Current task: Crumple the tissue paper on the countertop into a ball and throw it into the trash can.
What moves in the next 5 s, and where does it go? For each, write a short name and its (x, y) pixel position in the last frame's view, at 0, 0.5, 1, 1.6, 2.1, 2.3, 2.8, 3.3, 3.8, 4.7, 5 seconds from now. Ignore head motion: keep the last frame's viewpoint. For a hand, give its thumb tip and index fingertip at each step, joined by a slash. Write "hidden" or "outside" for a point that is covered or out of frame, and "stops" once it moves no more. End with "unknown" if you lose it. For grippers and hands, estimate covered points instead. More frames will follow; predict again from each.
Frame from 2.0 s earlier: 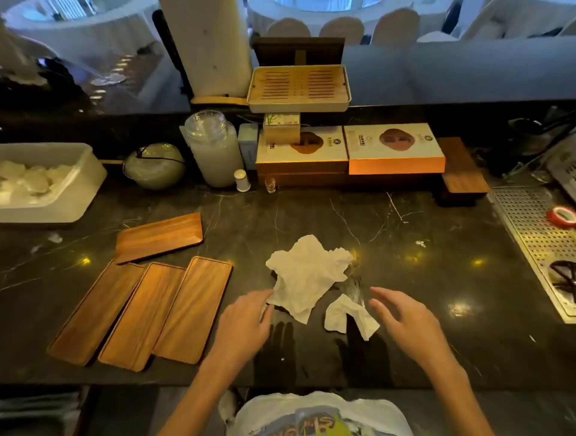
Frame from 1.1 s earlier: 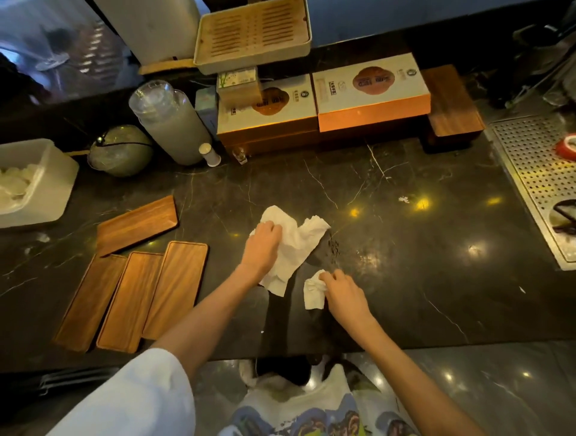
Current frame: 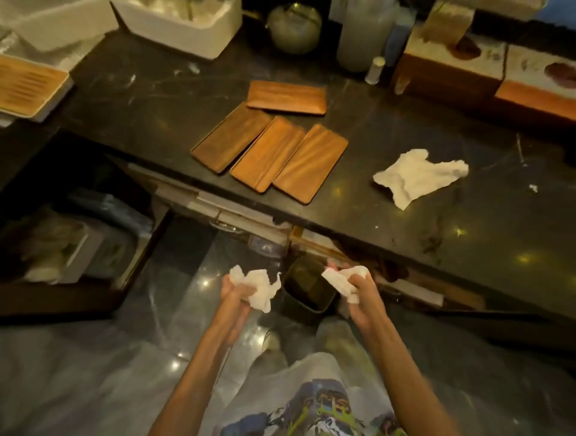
small white tissue: (345, 280) (345, 316) (339, 305) (316, 288) stops
white tissue: (256, 286) (275, 307) (299, 291) (302, 281) (299, 285) stops
white tissue: (404, 180) (404, 180) (404, 180) (404, 180) (404, 180) (404, 180) (404, 180) (404, 180) (404, 177) (378, 172) (373, 181)
white tissue: (446, 173) (446, 173) (446, 173) (446, 173) (446, 173) (446, 173) (446, 173) (446, 173) (446, 171) (414, 181) (417, 183)
left hand: (252, 292)/(244, 272) (274, 305)/(281, 295) (306, 290)/(306, 282) (312, 275)/(309, 272) (300, 292)/(301, 294) (302, 296)/(302, 298) (302, 275)/(304, 277) (338, 202)/(340, 198) (405, 166)/(402, 164) (388, 175)/(382, 170) (377, 180)/(378, 177)
right hand: (343, 280)/(346, 264) (350, 323)/(355, 306) (338, 298)/(341, 289) (323, 282)/(326, 279) (335, 295)/(329, 292) (331, 297)/(328, 296) (348, 299)/(350, 295) (412, 234)/(411, 225) (439, 175)/(439, 172) (446, 163)/(443, 166) (446, 172)/(443, 167)

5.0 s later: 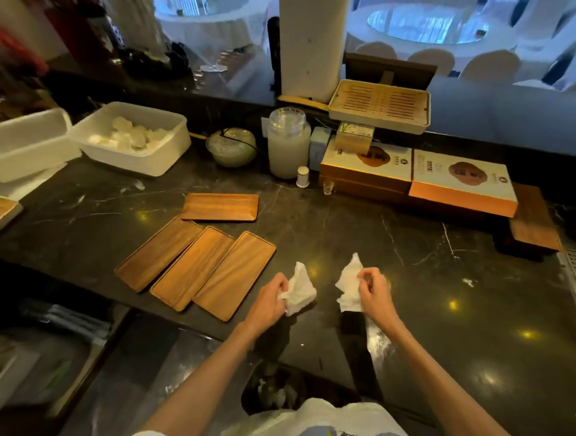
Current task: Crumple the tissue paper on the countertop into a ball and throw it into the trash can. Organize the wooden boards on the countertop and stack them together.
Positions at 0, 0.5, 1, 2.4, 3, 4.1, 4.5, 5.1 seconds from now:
white tissue: (299, 289) (255, 358) (209, 397) (264, 383) (276, 372) (273, 387) stops
white tissue: (351, 284) (312, 380) outside (282, 427) (295, 400) (286, 400) stops
left hand: (289, 297)/(287, 294) (235, 357)/(224, 361) (177, 421)/(185, 418) (264, 392)/(264, 391) (263, 396)/(274, 382) (256, 394)/(250, 380) (245, 416)/(246, 407) outside/(158, 406)
right hand: (362, 281)/(357, 277) (305, 381)/(304, 372) outside (276, 425)/(280, 417) (274, 416)/(281, 390) (289, 421)/(297, 411) outside/(290, 431) outside/(221, 412)

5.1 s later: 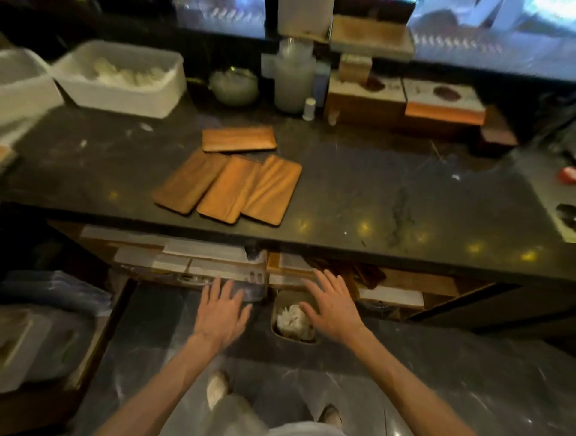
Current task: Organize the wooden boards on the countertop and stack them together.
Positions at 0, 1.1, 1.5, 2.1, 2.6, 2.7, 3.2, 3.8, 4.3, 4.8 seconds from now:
wooden board with diagonal grain: (272, 190) (272, 190) (270, 187) (295, 194) (370, 192) (370, 194) (373, 188) (371, 180) stops
left hand: (249, 304)/(245, 287) (211, 189)/(214, 193) (249, 208)/(247, 219) (262, 208)/(264, 206) (335, 190)/(330, 186) (336, 192)/(331, 188) (349, 209)/(350, 194) (348, 207)/(349, 191) (251, 192)/(239, 187) (215, 209)/(196, 211)
right hand: (302, 303)/(303, 278) (275, 203)/(282, 197) (285, 172)/(289, 166) (330, 170)/(329, 172) (412, 201)/(407, 199) (412, 204)/(407, 202) (386, 215)/(396, 200) (385, 213)/(393, 197) (312, 170)/(309, 169) (247, 157)/(249, 159)

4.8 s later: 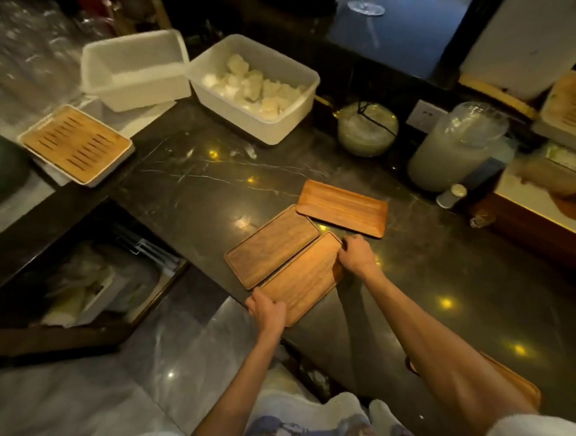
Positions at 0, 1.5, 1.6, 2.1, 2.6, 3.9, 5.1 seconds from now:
light brown wooden board: (301, 279) (481, 384) (480, 384) (483, 385) (480, 384) (480, 384) hidden
dark brown wooden board: (272, 246) (272, 246) (272, 246) (272, 246) (272, 246) (283, 285) (489, 388)
left hand: (278, 304)/(259, 290) (439, 353)/(431, 339) (438, 355)/(435, 343) (435, 359)/(428, 341) (398, 340)/(393, 321) (236, 276)/(234, 275) (433, 356)/(436, 330)
right hand: (340, 247)/(343, 243) (533, 431)/(535, 409) (532, 430)/(532, 409) outside/(535, 416) (523, 415)/(529, 398) (335, 294)/(333, 288) (531, 435)/(537, 418)

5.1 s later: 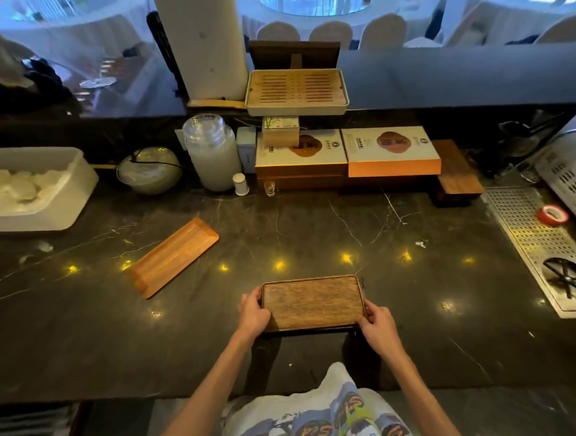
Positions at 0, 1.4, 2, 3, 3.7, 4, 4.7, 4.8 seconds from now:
reddish wooden board: (172, 257) (172, 257) (169, 251) (202, 250) (311, 294) (315, 304) stops
left hand: (269, 310)/(266, 288) (274, 310)/(272, 296) (150, 290)/(147, 279) (142, 255)/(156, 259) (266, 298)/(259, 279) (265, 302)/(265, 296) (264, 298)/(262, 290) (267, 297)/(262, 289)
right hand: (354, 315)/(357, 298) (350, 310)/(354, 292) (259, 264)/(258, 258) (246, 236)/(241, 227) (366, 297)/(363, 280) (364, 303)/(364, 284) (359, 301)/(363, 285) (356, 298)/(368, 283)

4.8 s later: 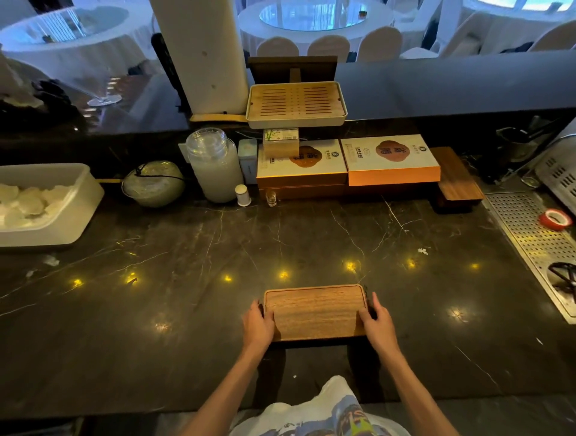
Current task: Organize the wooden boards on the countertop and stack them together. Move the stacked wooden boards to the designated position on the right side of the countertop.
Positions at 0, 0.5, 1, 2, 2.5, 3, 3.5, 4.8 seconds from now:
dark brown wooden board: hidden hidden (312, 308) (309, 307) (311, 317) (311, 319) (299, 318) hidden
reddish wooden board: (317, 312) (316, 312) (310, 284) (308, 290) (310, 300) (311, 302) (304, 300) (531, 327)
left hand: (270, 308)/(265, 300) (277, 310)/(265, 297) (273, 312)/(267, 289) (287, 312)/(282, 288) (280, 326)/(273, 301) (310, 320)/(304, 299) (290, 321)/(280, 296) (488, 298)/(461, 297)
right hand: (360, 307)/(371, 291) (354, 307)/(359, 295) (355, 302)/(357, 278) (330, 311)/(334, 287) (344, 322)/(356, 294) (314, 322)/(316, 299) (310, 325)/(312, 296) (521, 325)/(492, 309)

